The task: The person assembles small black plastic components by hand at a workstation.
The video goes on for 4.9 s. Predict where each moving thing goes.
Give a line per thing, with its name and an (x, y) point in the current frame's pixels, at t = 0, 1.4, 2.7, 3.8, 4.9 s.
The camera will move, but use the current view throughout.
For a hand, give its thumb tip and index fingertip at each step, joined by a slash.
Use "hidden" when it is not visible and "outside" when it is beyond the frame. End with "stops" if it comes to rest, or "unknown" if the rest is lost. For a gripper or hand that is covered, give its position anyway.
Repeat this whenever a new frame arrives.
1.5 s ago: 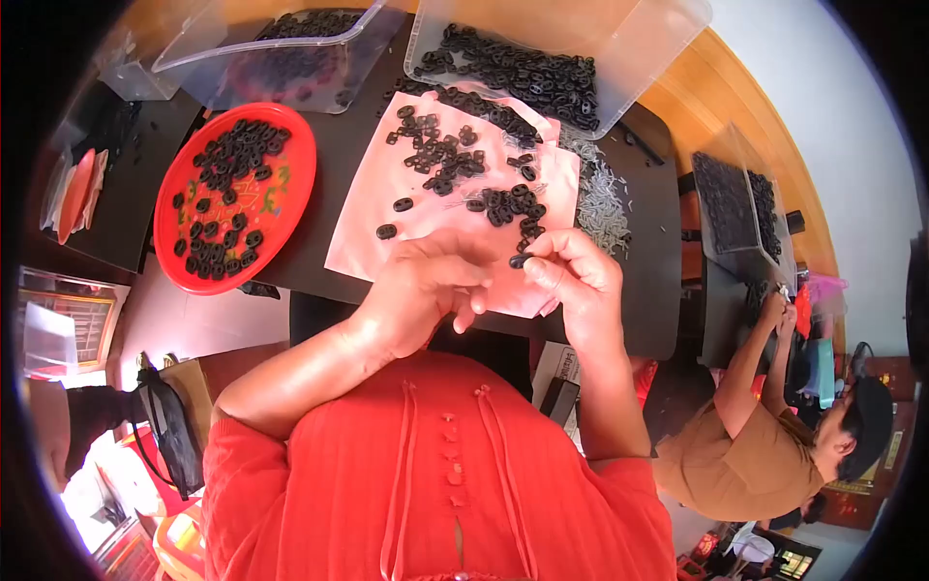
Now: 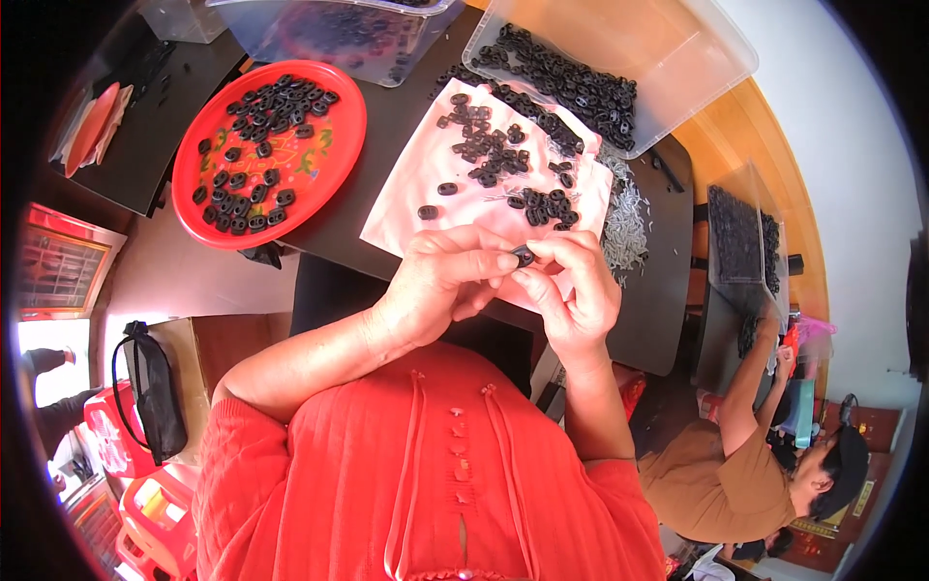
black oval plastic buckle: (523, 256) (525, 269) (509, 200) (549, 247) hidden
black oval plastic buckle: hidden hidden (478, 233) (514, 252) (512, 246)
left hand: (500, 251)/(508, 255) (515, 262)/(520, 264) (423, 167)/(511, 182) (495, 243)/(502, 252) (491, 240)/(502, 246)
right hand: (521, 266)/(540, 239) (513, 283)/(531, 255) (499, 237)/(492, 211) (520, 253)/(516, 231) (508, 258)/(514, 224)

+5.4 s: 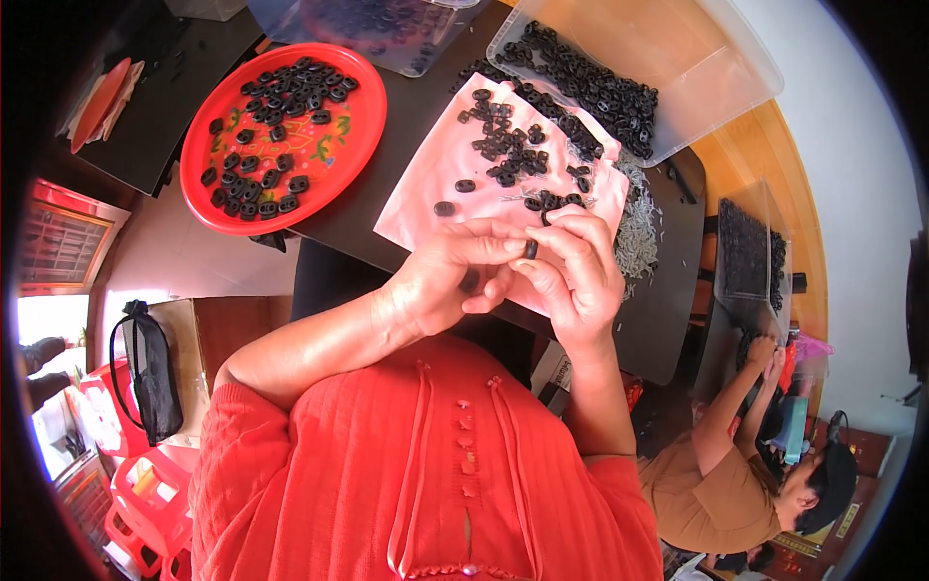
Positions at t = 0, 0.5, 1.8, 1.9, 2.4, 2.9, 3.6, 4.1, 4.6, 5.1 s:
black oval plastic buckle: (530, 248) (534, 252) (531, 258) (531, 258) (532, 257) (526, 265) (529, 276) stops
left hand: (515, 238)/(524, 246) (513, 236)/(521, 259) (513, 240)/(521, 249) (515, 239)/(521, 254) (513, 248)/(525, 257) (509, 248)/(522, 251) (524, 272)/(522, 270) (524, 271)/(522, 271) (517, 262)/(517, 265) (516, 259)/(517, 268)
right hand: (523, 259)/(541, 232) (523, 259)/(545, 235) (512, 261)/(535, 234) (515, 260)/(535, 234) (516, 262)/(530, 237) (523, 265)/(541, 244) (534, 280)/(535, 256) (527, 282)/(545, 253) (521, 276)/(546, 253) (517, 278)/(545, 257)

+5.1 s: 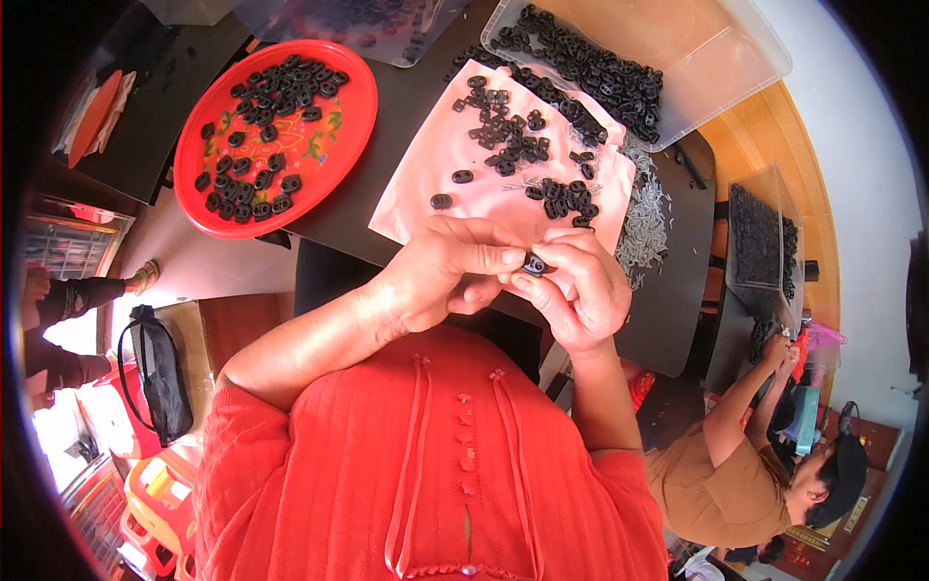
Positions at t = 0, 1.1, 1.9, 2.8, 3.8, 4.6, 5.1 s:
black oval plastic buckle: (533, 264) (535, 264) (536, 265) (475, 151) hidden hidden hidden
black oval plastic buckle: hidden hidden hidden (437, 282) (462, 259) (515, 243) (517, 243)
left hand: (516, 252)/(518, 261) (519, 246)/(518, 263) (519, 247)/(520, 262) (465, 216)/(486, 249) (432, 181)/(493, 197) (498, 233)/(512, 241) (499, 229)/(504, 238)
right hand: (518, 271)/(546, 249) (516, 273)/(546, 249) (513, 274)/(544, 247) (478, 163)/(481, 156) (469, 267)/(473, 252) (511, 257)/(529, 231) (516, 248)/(531, 227)

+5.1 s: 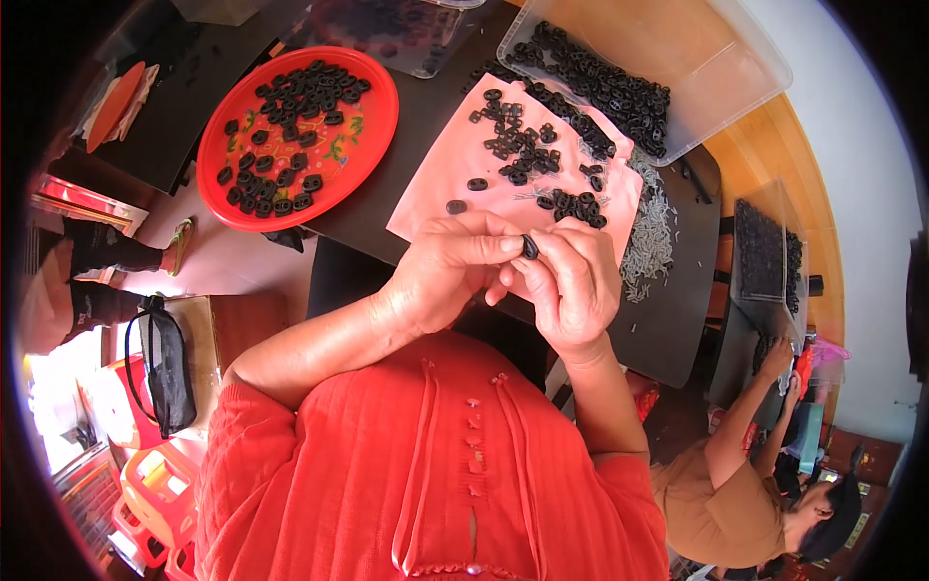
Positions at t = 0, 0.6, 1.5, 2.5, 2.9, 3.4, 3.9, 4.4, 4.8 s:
black oval plastic buckle: (528, 247) (525, 261) hidden (512, 269) (507, 282) (514, 257) (502, 250) (507, 269) (506, 231)
left hand: (511, 233)/(516, 243) (516, 247)/(520, 256) (530, 283)/(533, 290) (495, 263)/(509, 274) (491, 273)/(501, 281) (499, 254)/(505, 265) (492, 249)/(499, 255) (500, 268)/(500, 270) (493, 227)/(504, 238)
right hand: (527, 252)/(542, 231) (517, 270)/(536, 243) (530, 299)/(551, 271) (507, 279)/(524, 250) (498, 292)/(518, 265) (514, 269)/(533, 241) (596, 138)/(596, 126) (544, 117)/(543, 98) (566, 122)/(564, 107)

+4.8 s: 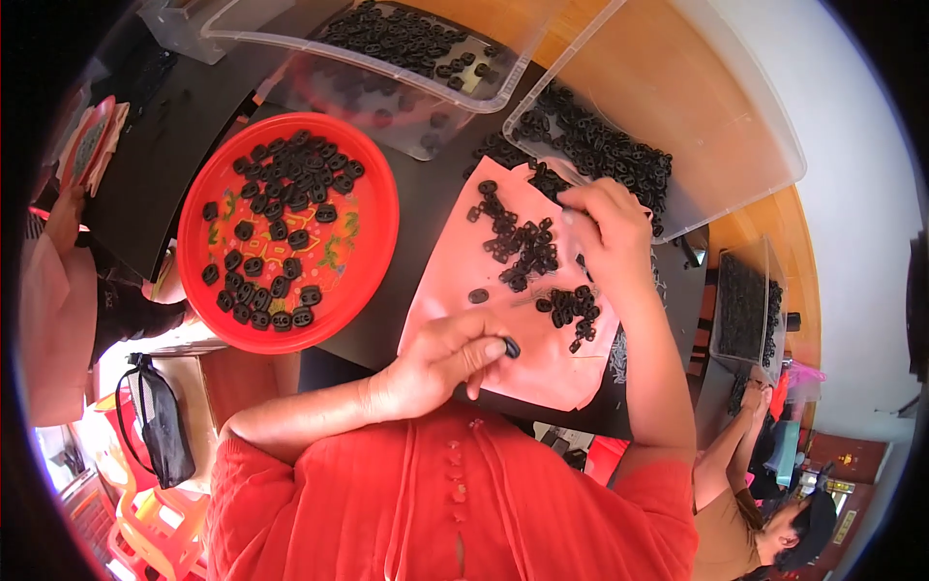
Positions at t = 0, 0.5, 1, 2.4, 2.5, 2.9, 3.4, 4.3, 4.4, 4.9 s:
black oval plastic buckle: (509, 347) (499, 332) (514, 362) (520, 373) (521, 373) (520, 383) (524, 388) (526, 394) (524, 396) (514, 382)
left hand: (498, 346)/(507, 351) (481, 321)/(503, 330) (490, 356)/(514, 360) (500, 365)/(510, 367) (502, 368)/(510, 370) (508, 385)/(508, 389) (509, 394)/(505, 401) (513, 395)/(512, 397) (510, 397)/(509, 398) (498, 384)/(498, 385)
right hand: (572, 216)/(572, 201) (502, 346)/(503, 317) (519, 374)/(528, 358) (522, 382)/(537, 367) (523, 387)/(536, 366) (526, 393)/(527, 370) (536, 393)/(551, 360) (535, 400)/(555, 376) (534, 400)/(554, 375) (524, 394)/(543, 375)

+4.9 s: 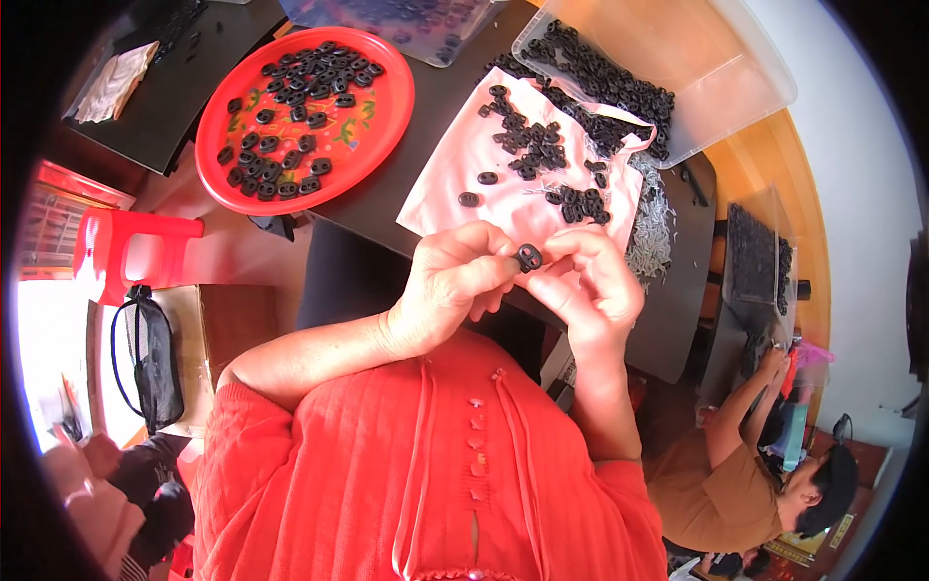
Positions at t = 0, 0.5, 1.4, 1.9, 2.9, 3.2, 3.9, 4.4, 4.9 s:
black oval plastic buckle: (528, 257) (529, 221) hidden hidden hidden hidden hidden hidden hidden
left hand: (511, 260)/(511, 263) (494, 260)/(495, 272) (458, 234)/(467, 223) (517, 226)/(528, 219) (540, 234)/(543, 226) (589, 234)/(580, 237) (600, 247)/(608, 266) (571, 223)/(571, 222) (565, 244)/(572, 237)
right hand: (539, 271)/(559, 246) (522, 239)/(531, 209) (589, 222)/(596, 217) (622, 244)/(629, 239) (626, 268)/(635, 265) (617, 269)/(628, 263) (609, 274)/(627, 268) (651, 271)/(655, 269) (634, 275)/(637, 272)

